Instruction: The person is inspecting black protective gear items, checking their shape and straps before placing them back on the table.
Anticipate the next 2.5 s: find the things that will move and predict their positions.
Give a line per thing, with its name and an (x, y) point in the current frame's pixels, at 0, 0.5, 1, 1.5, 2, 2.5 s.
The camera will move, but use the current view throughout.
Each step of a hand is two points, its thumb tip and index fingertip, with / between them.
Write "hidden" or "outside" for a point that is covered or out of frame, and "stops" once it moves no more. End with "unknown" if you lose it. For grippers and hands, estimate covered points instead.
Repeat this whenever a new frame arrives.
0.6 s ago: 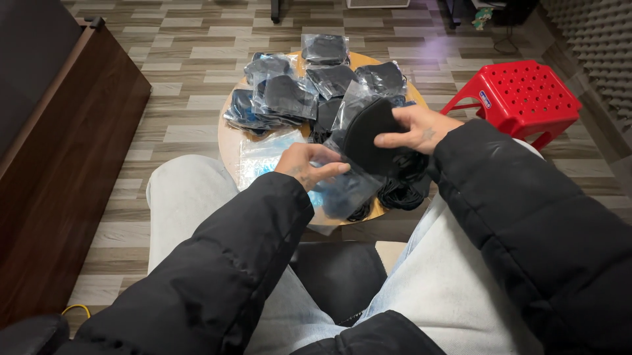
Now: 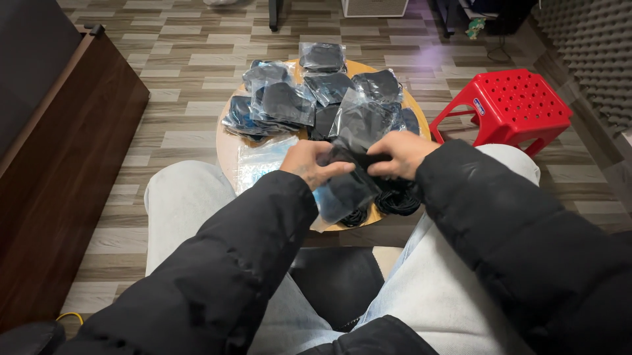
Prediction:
black fabric face mask: (357, 168) (356, 167) (354, 165) (318, 128) (375, 140) (413, 120)
clear plastic bag: (341, 189) (349, 163) (356, 161) (318, 121) (373, 134) (410, 114)
left hand: (357, 167)/(345, 158) (328, 156)/(303, 135) (343, 170)/(333, 162) (319, 138)/(306, 140) (335, 140)/(326, 138) (384, 150)/(376, 145)
right hand: (368, 172)/(366, 169) (372, 170)/(380, 175) (349, 168)/(353, 161) (370, 142)/(376, 149) (400, 151)/(401, 150) (427, 145)/(421, 151)

